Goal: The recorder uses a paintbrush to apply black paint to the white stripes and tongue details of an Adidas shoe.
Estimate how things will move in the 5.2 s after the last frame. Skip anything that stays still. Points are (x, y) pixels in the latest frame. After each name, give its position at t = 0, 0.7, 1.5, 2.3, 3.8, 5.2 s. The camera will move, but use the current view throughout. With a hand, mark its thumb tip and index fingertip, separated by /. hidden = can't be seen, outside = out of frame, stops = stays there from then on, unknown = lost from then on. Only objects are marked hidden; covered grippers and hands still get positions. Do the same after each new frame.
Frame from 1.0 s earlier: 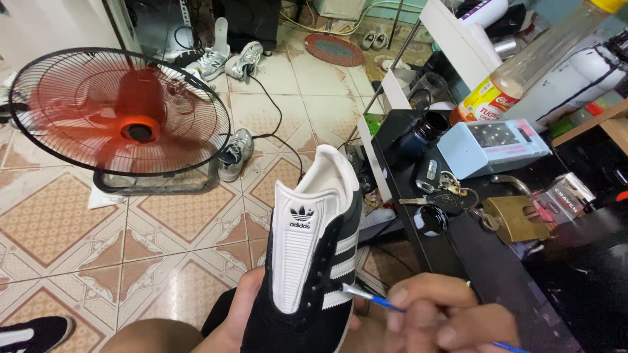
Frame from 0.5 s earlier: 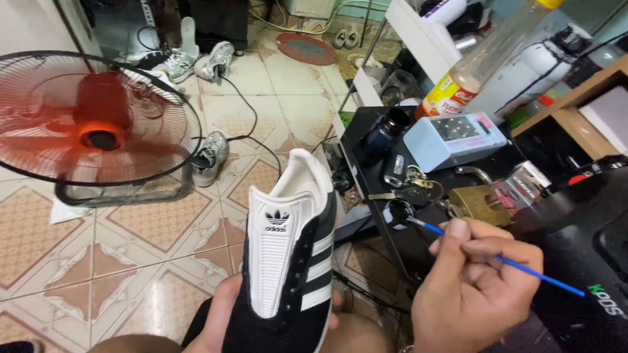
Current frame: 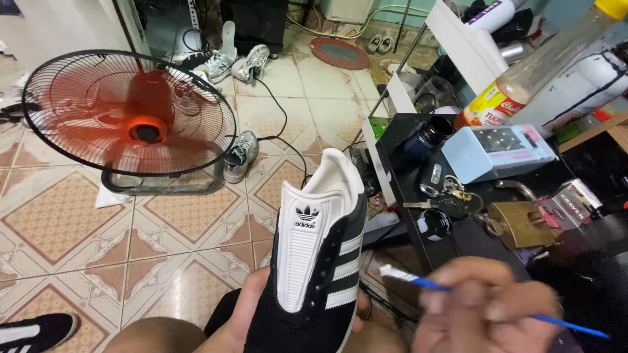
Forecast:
blue-handled paintbrush: (491, 301) (451, 313) (431, 324) (498, 324) (458, 311) (459, 330)
left hand: (298, 258)/(351, 265) (298, 258)/(354, 271) (294, 253)/(351, 274) (287, 251)/(346, 271) (293, 288)/(337, 269) (284, 270)/(346, 282)
right hand: (480, 279)/(503, 301) (428, 293)/(453, 310) (424, 323)/(448, 327) (500, 309)/(522, 329) (441, 292)/(467, 306) (433, 321)/(461, 323)

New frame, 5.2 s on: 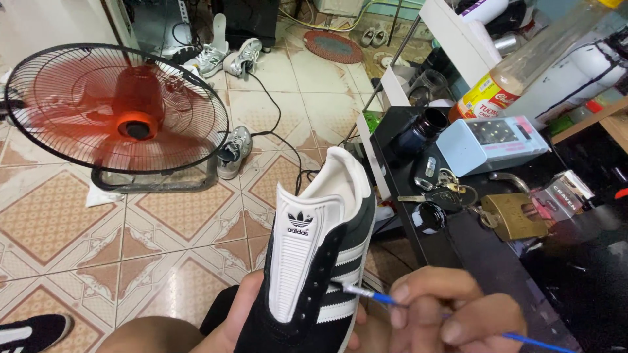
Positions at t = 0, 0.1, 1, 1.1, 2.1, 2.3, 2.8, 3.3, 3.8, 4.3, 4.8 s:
black and white Adidas sneaker: (306, 265) (305, 263) (307, 259) (304, 261) (303, 265) (303, 266) (306, 267) (306, 268) (305, 266) (309, 269) (315, 276)
blue-handled paintbrush: (451, 318) (483, 312) (515, 299) (468, 297) (450, 296) (452, 297) (456, 300) (462, 311) (452, 322) (458, 325) (475, 314)
left hand: (276, 264)/(338, 274) (275, 316)/(318, 254) (270, 284)/(328, 255) (283, 295)/(325, 256) (285, 260)/(340, 274) (263, 270)/(330, 264) (274, 269)/(325, 266) (278, 267)/(325, 266) (277, 287)/(310, 268) (274, 285)/(312, 265) (279, 295)/(319, 266)
right hand: (426, 310)/(453, 311) (478, 296)/(501, 315) (514, 291)/(527, 307) (454, 279)/(483, 294) (429, 275)/(454, 296) (437, 278)/(465, 293) (439, 281)/(461, 301) (442, 298)/(468, 311) (424, 318)/(452, 322) (480, 336)/(462, 328) (497, 323)/(487, 318)

